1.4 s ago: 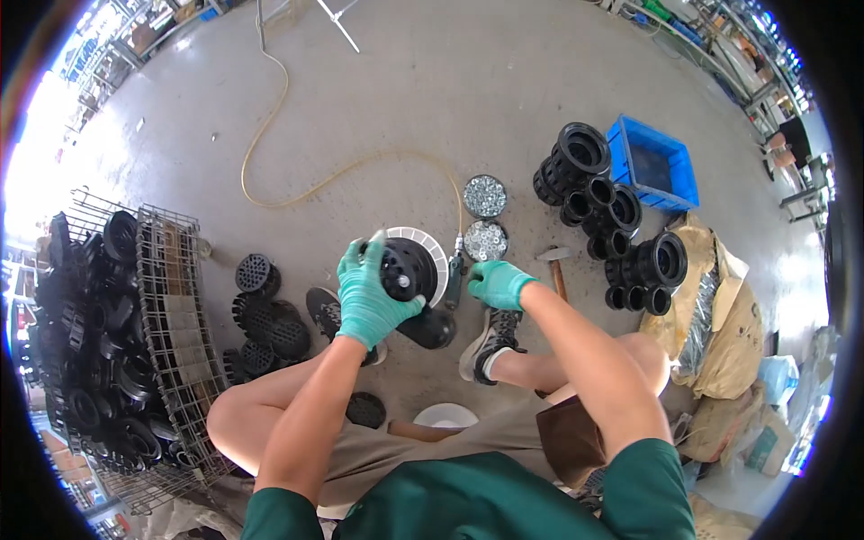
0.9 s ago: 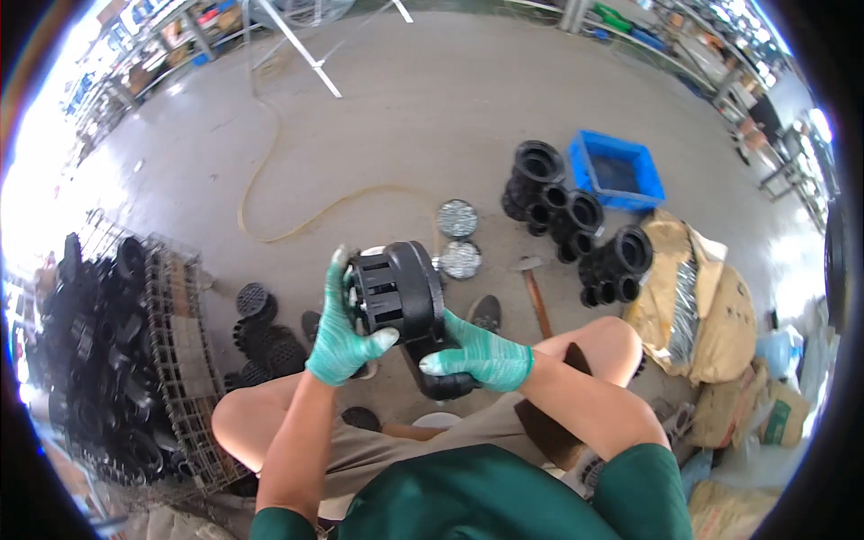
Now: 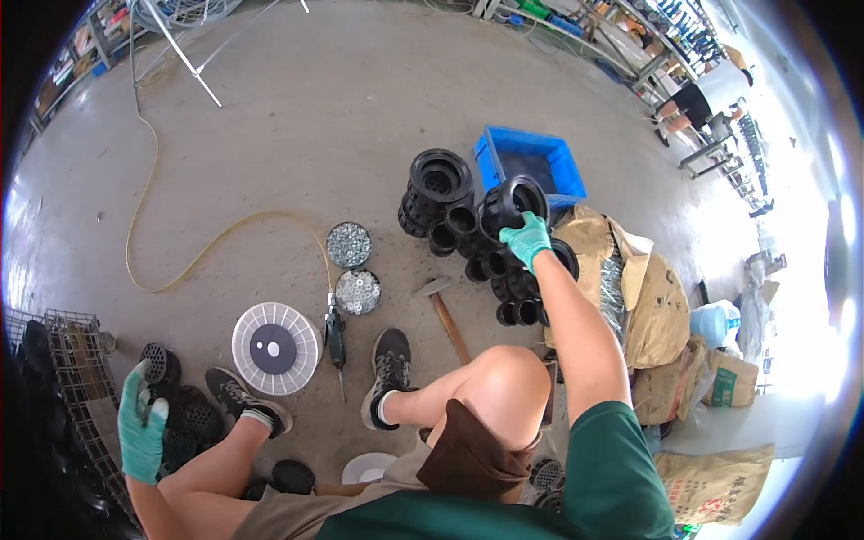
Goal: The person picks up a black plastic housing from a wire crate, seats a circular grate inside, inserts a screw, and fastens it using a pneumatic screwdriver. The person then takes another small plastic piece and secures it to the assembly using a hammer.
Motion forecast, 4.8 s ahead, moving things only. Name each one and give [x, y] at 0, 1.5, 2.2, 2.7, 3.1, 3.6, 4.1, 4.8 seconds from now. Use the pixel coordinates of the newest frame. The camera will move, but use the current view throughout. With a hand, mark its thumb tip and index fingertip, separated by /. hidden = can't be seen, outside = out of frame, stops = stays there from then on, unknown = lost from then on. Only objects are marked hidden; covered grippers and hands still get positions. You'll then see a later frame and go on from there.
black pump housing with fitted grate: [510, 216] [499, 216] [394, 314] stops
left hand: [165, 400]/[143, 363] [172, 393]/[157, 360] [156, 367]/[134, 334] [158, 501]/[147, 493] outside/[294, 539] outside/[305, 539] outside/[214, 533] unknown
right hand: [502, 232]/[520, 214] [496, 239]/[516, 215] [428, 237]/[413, 215] [396, 255]/[384, 242] [390, 242]/[383, 235] [400, 239]/[394, 230] [404, 240]/[396, 234] [424, 244]/[421, 237]

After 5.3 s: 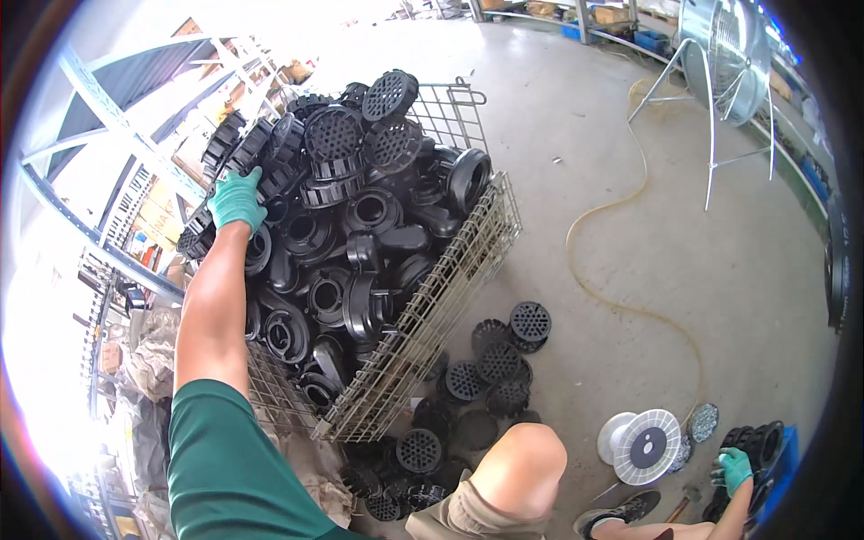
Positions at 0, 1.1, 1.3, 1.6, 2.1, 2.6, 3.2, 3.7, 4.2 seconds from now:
black round perforated grate: [251, 148] [387, 240] [387, 240] [387, 240] [429, 253] [378, 215] [503, 350] [498, 366] [498, 366]
left hand: [256, 210]/[258, 168] [359, 247]/[323, 213] [355, 258]/[334, 220] [364, 256]/[340, 216] [411, 250]/[401, 223] [348, 237]/[319, 210] [485, 360]/[467, 349] [395, 240]/[360, 190] [364, 249]/[350, 203]
right hand: [724, 458]/[724, 450] [731, 490]/[730, 482] [732, 492]/[732, 485] [729, 487]/[730, 477] [724, 484]/[724, 474] [721, 467]/[721, 456] [730, 480]/[730, 469] [727, 463]/[727, 451] [723, 467]/[723, 455]

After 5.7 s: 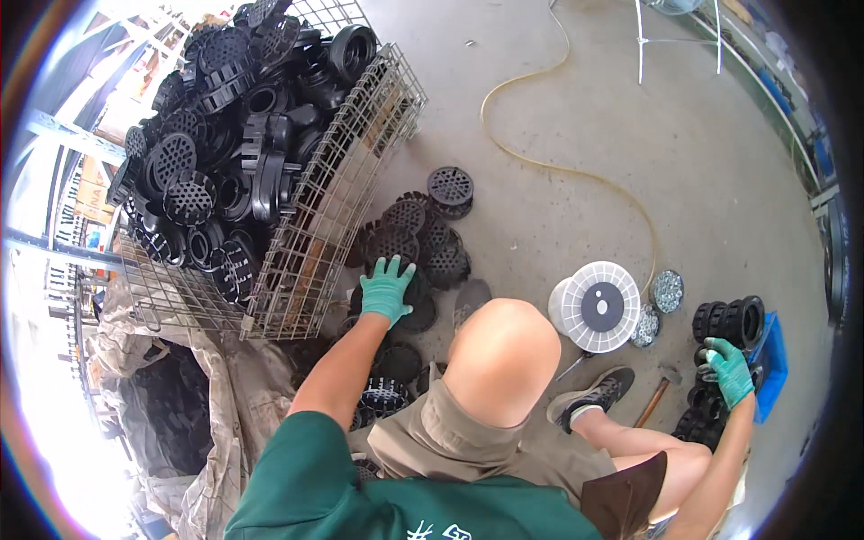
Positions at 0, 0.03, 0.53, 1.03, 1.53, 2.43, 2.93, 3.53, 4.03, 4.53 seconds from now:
black round perforated grate: [189, 198] [189, 198] [189, 198] [195, 206] [230, 201] [402, 341] stops
black round perforated grate: [254, 144] [254, 144] [254, 144] [254, 144] [254, 144] [254, 144] [203, 113] [415, 219] [401, 221] [401, 221]
black round perforated grate: [174, 158] [174, 158] [174, 158] [174, 158] [174, 158] [174, 158] [174, 158] [174, 158] [174, 158] [190, 135]
left hand: [407, 305]/[410, 263] [410, 307]/[413, 265] [345, 216]/[340, 200] [194, 204]/[207, 175] [211, 206]/[211, 202] [276, 156]/[243, 144] [241, 130]/[227, 131] [422, 236]/[422, 211] [213, 174]/[197, 174] [215, 160]/[187, 129]
right hand: [711, 352]/[707, 340] [711, 352]/[707, 340] [710, 342]/[706, 330] [702, 342]/[699, 330] [699, 330]/[695, 317] [701, 330]/[698, 319] [698, 327]/[694, 315] [708, 350]/[706, 337] [696, 326]/[693, 315] [696, 362]/[695, 350]

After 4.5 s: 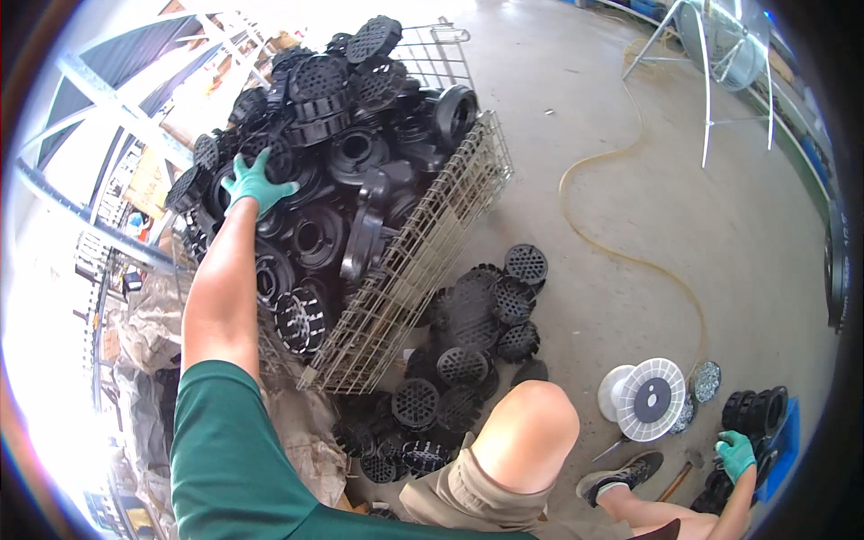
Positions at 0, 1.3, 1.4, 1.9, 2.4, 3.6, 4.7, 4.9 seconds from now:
black round perforated grate: [274, 161] [373, 412] [390, 434] [407, 413] hidden hidden hidden hidden
black plastic pump housing: [365, 234] [365, 234] [365, 234] [365, 234] [355, 204] [659, 469] [646, 406] [646, 407]
left hand: [294, 191]/[266, 150] [392, 409]/[371, 359] [411, 434]/[390, 392] [425, 433]/[407, 395] [364, 229]/[338, 204] [633, 471]/[664, 437] [664, 377]/[674, 346] [664, 376]/[673, 347]
right hand: [721, 447]/[722, 437] [730, 424]/[727, 413] [729, 425]/[726, 414] [726, 423]/[725, 411] [731, 423]/[730, 409] [634, 489]/[653, 441] [638, 417]/[629, 416] [647, 418]/[638, 425]

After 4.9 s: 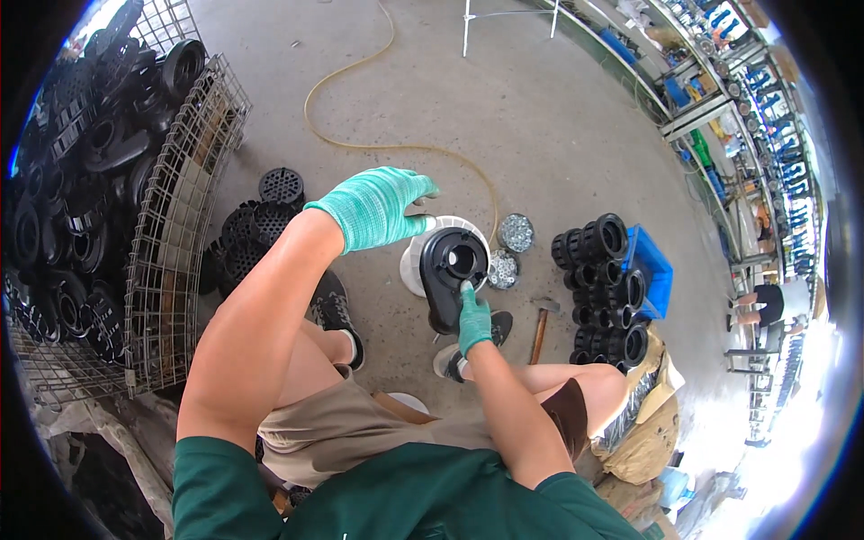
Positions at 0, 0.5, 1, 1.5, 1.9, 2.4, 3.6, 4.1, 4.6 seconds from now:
black plastic pump housing: [452, 270] [453, 275] [457, 294] stops
black round perforated grate: [86, 204] [86, 204] [81, 210] [217, 128] [508, 234] [474, 254] [464, 259] [463, 256] [468, 249]
left hand: [429, 221]/[429, 192] [427, 184]/[419, 153] [105, 217]/[101, 203] [207, 128]/[207, 114] [489, 280]/[460, 186] [451, 228]/[457, 228] [433, 229]/[438, 248] [442, 295]/[435, 226] [440, 282]/[457, 235]
right hand: [463, 282]/[461, 293] [467, 285]/[456, 289] [493, 315]/[492, 299] [484, 301]/[497, 239] [513, 249]/[515, 216] [478, 266]/[484, 253] [472, 276]/[481, 265] [486, 268]/[479, 264] [524, 253]/[525, 244]

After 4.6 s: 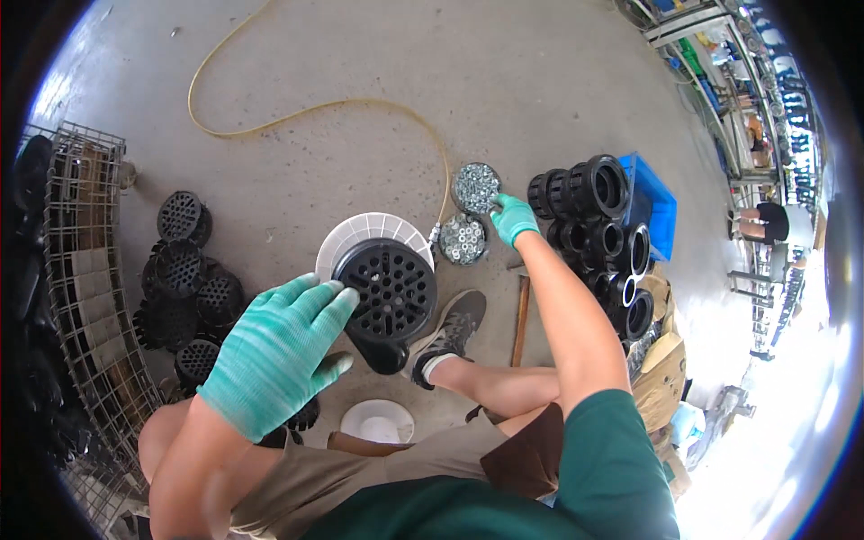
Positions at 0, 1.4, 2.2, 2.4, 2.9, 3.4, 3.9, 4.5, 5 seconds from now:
small silver screws: hidden hidden hidden [487, 199] [494, 190] [409, 333] [358, 340] [323, 336] [291, 331]
left hand: [347, 363]/[355, 291] [340, 368]/[349, 303] [345, 368]/[354, 308] [346, 366]/[357, 307] [367, 331]/[367, 282] [374, 297]/[410, 296] [413, 337]/[404, 284] [306, 314]/[301, 304] [310, 342]/[266, 321]
right hand: [494, 214]/[495, 201] [488, 203]/[494, 198] [491, 203]/[496, 193] [487, 203]/[492, 197] [489, 193]/[488, 190] [386, 361]/[398, 314] [394, 305]/[374, 235] [482, 196]/[473, 182] [453, 246]/[459, 236]

